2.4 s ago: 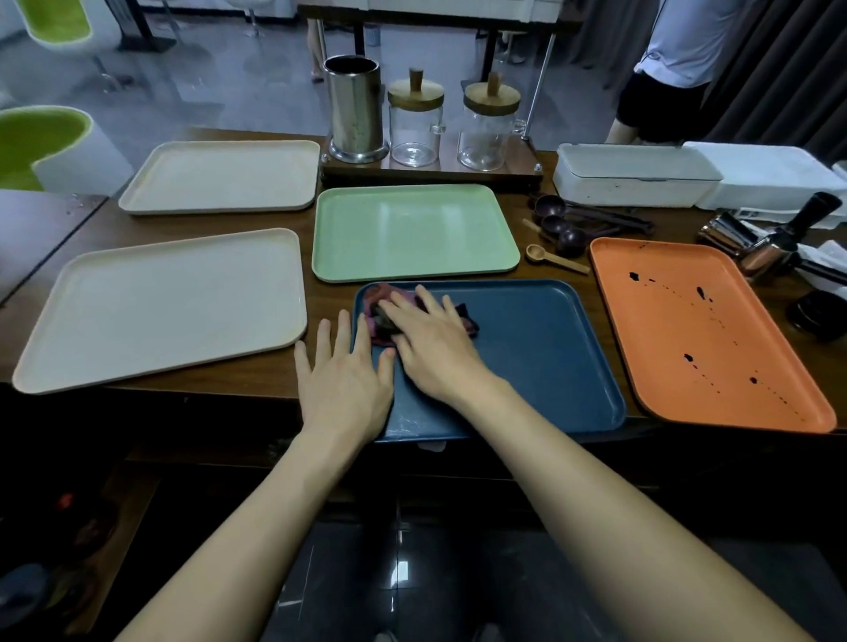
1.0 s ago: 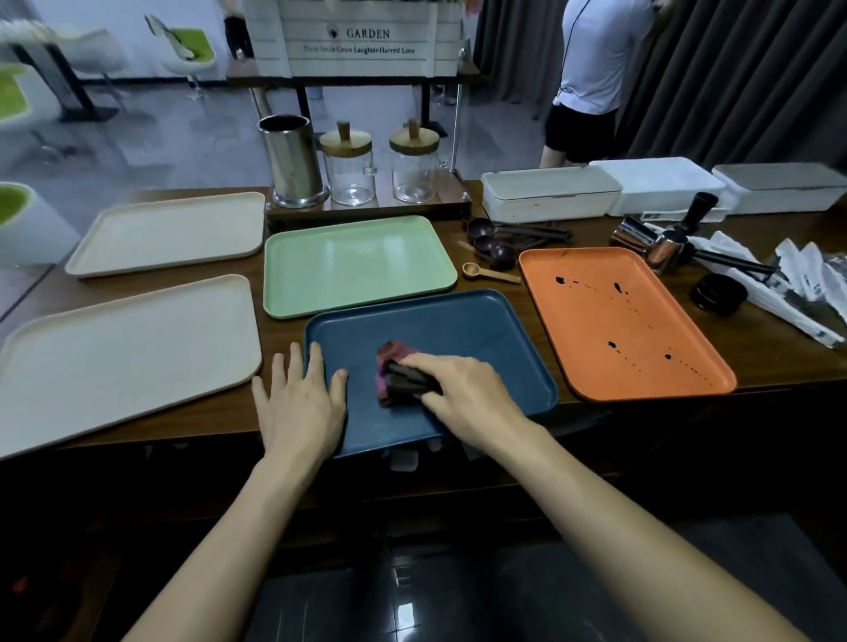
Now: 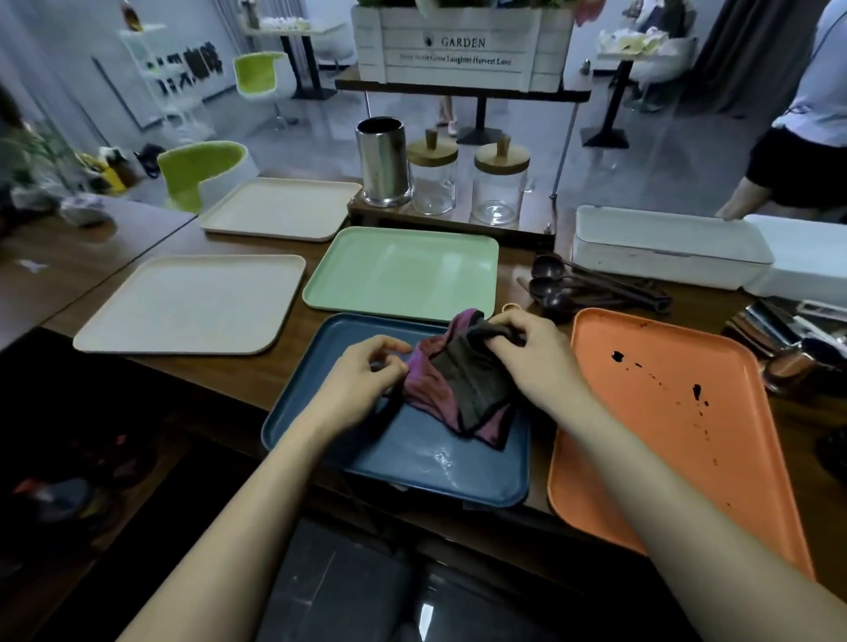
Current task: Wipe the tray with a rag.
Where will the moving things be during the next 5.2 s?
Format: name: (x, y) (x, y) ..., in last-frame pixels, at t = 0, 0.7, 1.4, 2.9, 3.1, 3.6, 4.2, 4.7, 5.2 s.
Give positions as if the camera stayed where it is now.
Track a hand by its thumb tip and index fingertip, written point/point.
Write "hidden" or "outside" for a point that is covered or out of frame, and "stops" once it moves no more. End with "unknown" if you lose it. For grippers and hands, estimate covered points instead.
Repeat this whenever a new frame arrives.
purple and black rag: (461, 377) (444, 389) (427, 389) (651, 350) (619, 333) (688, 346) (600, 338) (640, 338) (601, 327)
left hand: (402, 369)/(409, 358) (415, 383)/(428, 339) (360, 370)/(396, 379) (573, 421)/(568, 371) (576, 421)/(571, 372) (573, 427)/(577, 367) (578, 411)/(572, 379) (585, 410)/(575, 387) (571, 406)/(577, 377)
right hand: (486, 335)/(480, 333) (462, 379)/(476, 354) (456, 387)/(448, 373) (652, 373)/(647, 335) (617, 368)/(606, 324) (676, 372)/(686, 333) (595, 364)/(589, 331) (633, 365)/(628, 324) (589, 354)/(581, 319)

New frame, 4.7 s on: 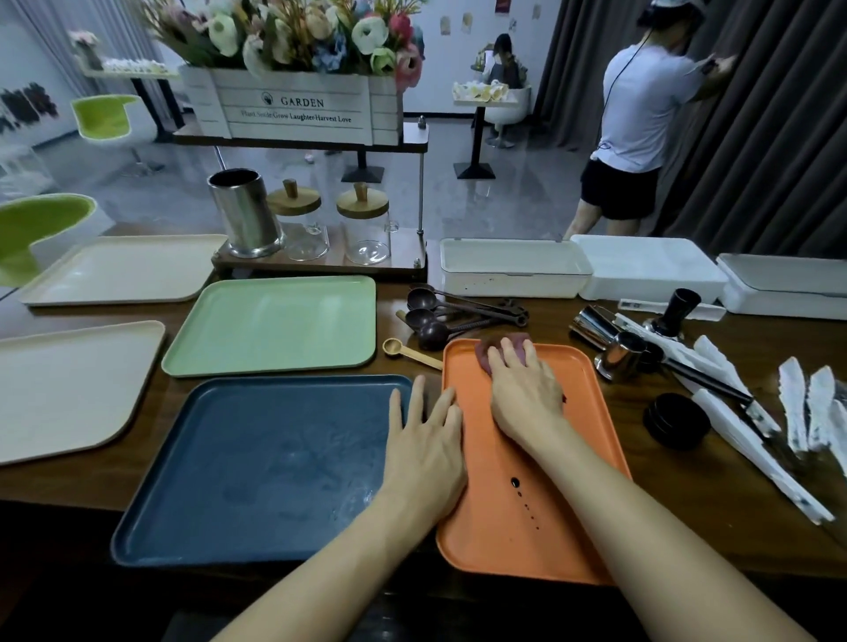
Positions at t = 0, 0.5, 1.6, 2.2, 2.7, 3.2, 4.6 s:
purple and black rag: (503, 352) (470, 348) (544, 357) (552, 467) (561, 511) (581, 462) (541, 501)
right hand: (501, 378)/(493, 342) (464, 375)/(453, 343) (547, 380)/(537, 345) (579, 499)/(535, 455) (554, 557)/(553, 518) (533, 491)/(568, 449) (513, 536)/(541, 525)

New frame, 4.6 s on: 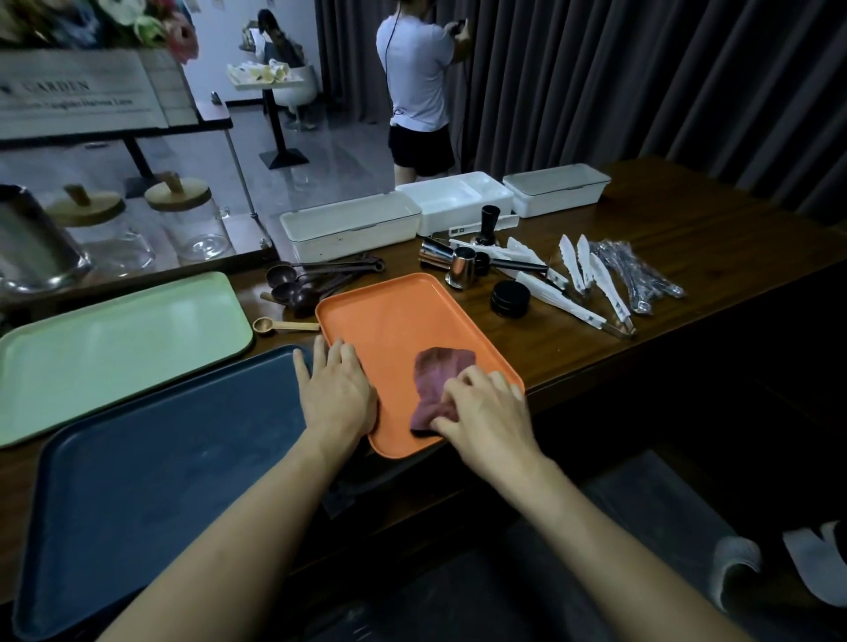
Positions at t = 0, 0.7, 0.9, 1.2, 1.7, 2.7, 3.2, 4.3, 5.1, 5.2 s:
purple and black rag: (441, 384) (422, 297) (403, 286) (336, 299) (336, 300) (387, 403) (474, 366) (368, 353) (398, 399) (431, 385)
left hand: (356, 365)/(349, 356) (356, 355)/(351, 339) (357, 350)/(350, 335) (356, 361)/(351, 344) (378, 381)/(348, 351) (427, 455)/(356, 369) (393, 424)/(367, 383) (389, 427)/(364, 387) (372, 416)/(361, 384) (373, 423)/(360, 383)
right hand: (430, 418)/(447, 401) (441, 307)/(428, 302) (407, 302)/(404, 296) (334, 321)/(340, 317) (340, 325)/(337, 314) (384, 436)/(374, 419) (481, 386)/(473, 372) (377, 377)/(361, 362) (409, 431)/(413, 419) (439, 411)/(443, 401)

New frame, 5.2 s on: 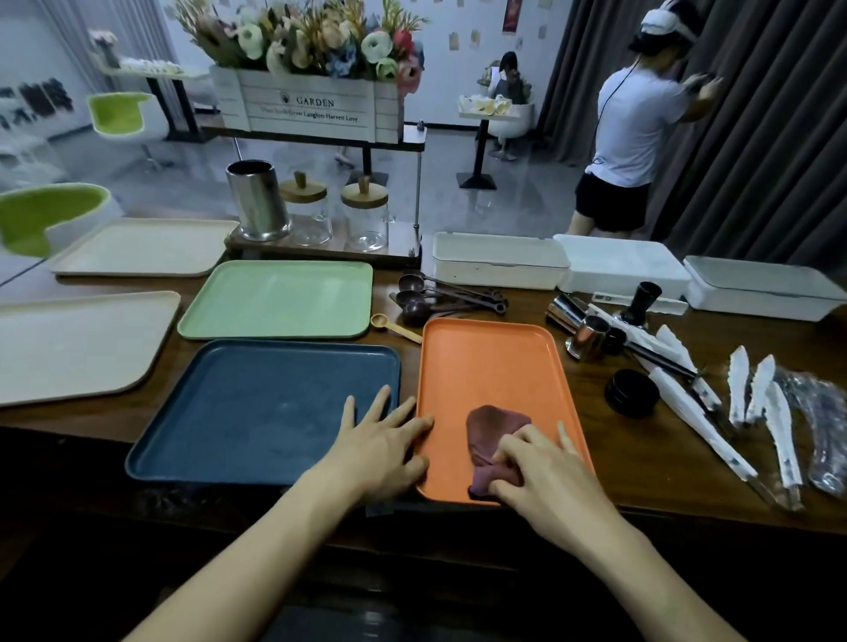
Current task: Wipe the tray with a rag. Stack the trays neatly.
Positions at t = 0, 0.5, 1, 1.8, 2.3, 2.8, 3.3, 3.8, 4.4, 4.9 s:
purple and black rag: (494, 443) (522, 337) (478, 412) (450, 434) (541, 420) (593, 415) (609, 425) hidden hidden hidden
left hand: (425, 451)/(431, 407) (424, 449)/(431, 407) (427, 451)/(431, 408) (440, 489)/(438, 408) (436, 502)/(434, 409) (442, 503)/(434, 406) (429, 485)/(418, 385) (154, 354)/(144, 310) (76, 258)/(62, 242) (93, 260)/(91, 241)
right hand: (490, 473)/(500, 465) (513, 352)/(524, 341) (473, 443)/(477, 428) (438, 464)/(447, 454) (526, 446)/(536, 436) (604, 453)/(602, 436) (607, 446)/(605, 423) (248, 356)/(243, 345) (156, 253)/(190, 242) (160, 265)/(194, 259)

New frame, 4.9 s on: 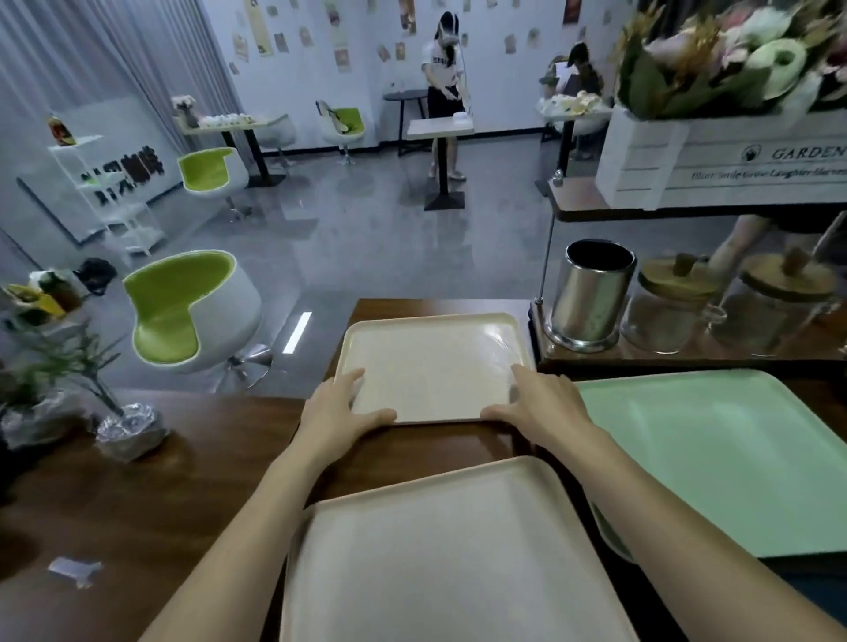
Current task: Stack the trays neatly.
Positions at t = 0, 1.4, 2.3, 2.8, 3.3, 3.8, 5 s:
light green tray: (721, 457) (721, 457) (721, 457) (721, 457) (721, 457) (721, 457) (731, 479)
beige tray: (450, 576) (449, 610) (412, 409) (421, 338) (422, 344) (427, 351) (427, 351)
beige tray: (435, 367) (421, 394) stops
left hand: (395, 411)/(360, 371) (354, 611)/(323, 545) (360, 488)/(323, 409) (382, 374)/(358, 330) (389, 387)/(354, 339) (459, 422)/(434, 358) (692, 572)/(590, 460)
right hand: (481, 407)/(517, 392) (575, 625)/(566, 530) (471, 481)/(501, 391) (454, 371)/(492, 358) (455, 376)/(495, 373) (544, 407)/(554, 369) (816, 555)/(807, 451)

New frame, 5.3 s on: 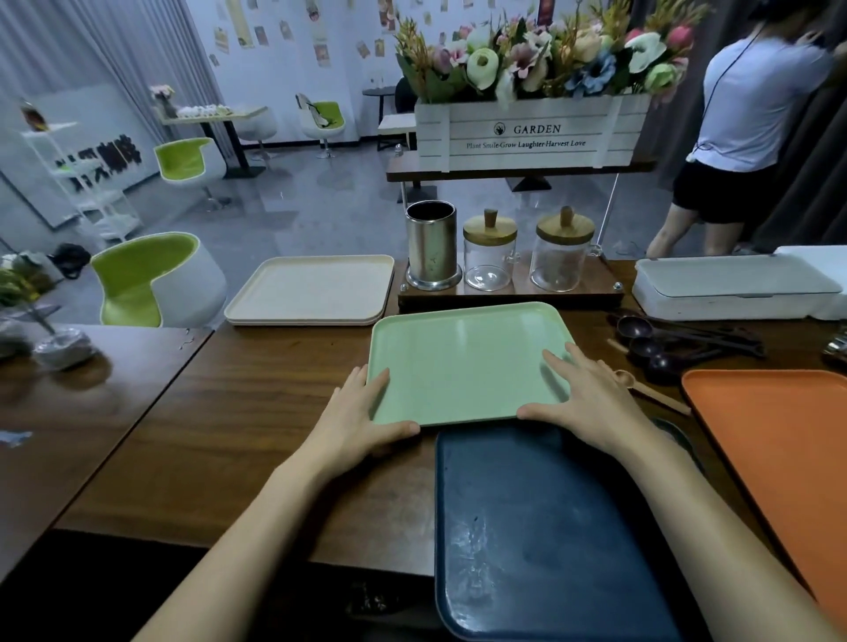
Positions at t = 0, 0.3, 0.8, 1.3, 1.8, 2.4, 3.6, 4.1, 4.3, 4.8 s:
dark blue tray: (576, 523) (576, 523) (576, 523) (576, 523) (576, 523) (576, 523) (567, 516) (487, 452) (480, 448) (419, 429)
light green tray: (471, 364) (400, 386) (271, 337) (298, 279) (307, 284) stops
left hand: (419, 418)/(395, 362) (338, 451)/(308, 375) (199, 404)/(187, 338) (241, 315)/(244, 271) (255, 287)/(249, 271) (266, 293)/(251, 271) (457, 503)/(430, 446) (394, 449)/(371, 426) (396, 450)/(366, 425) (322, 416)/(306, 396)
right hand: (515, 409)/(545, 347) (461, 413)/(497, 350) (313, 374)/(356, 312) (313, 302)/(356, 273) (323, 301)/(358, 303) (331, 300)/(383, 278) (696, 531)/(716, 492) (606, 474)/(636, 434) (595, 459)/(626, 426) (502, 420)/(522, 404)

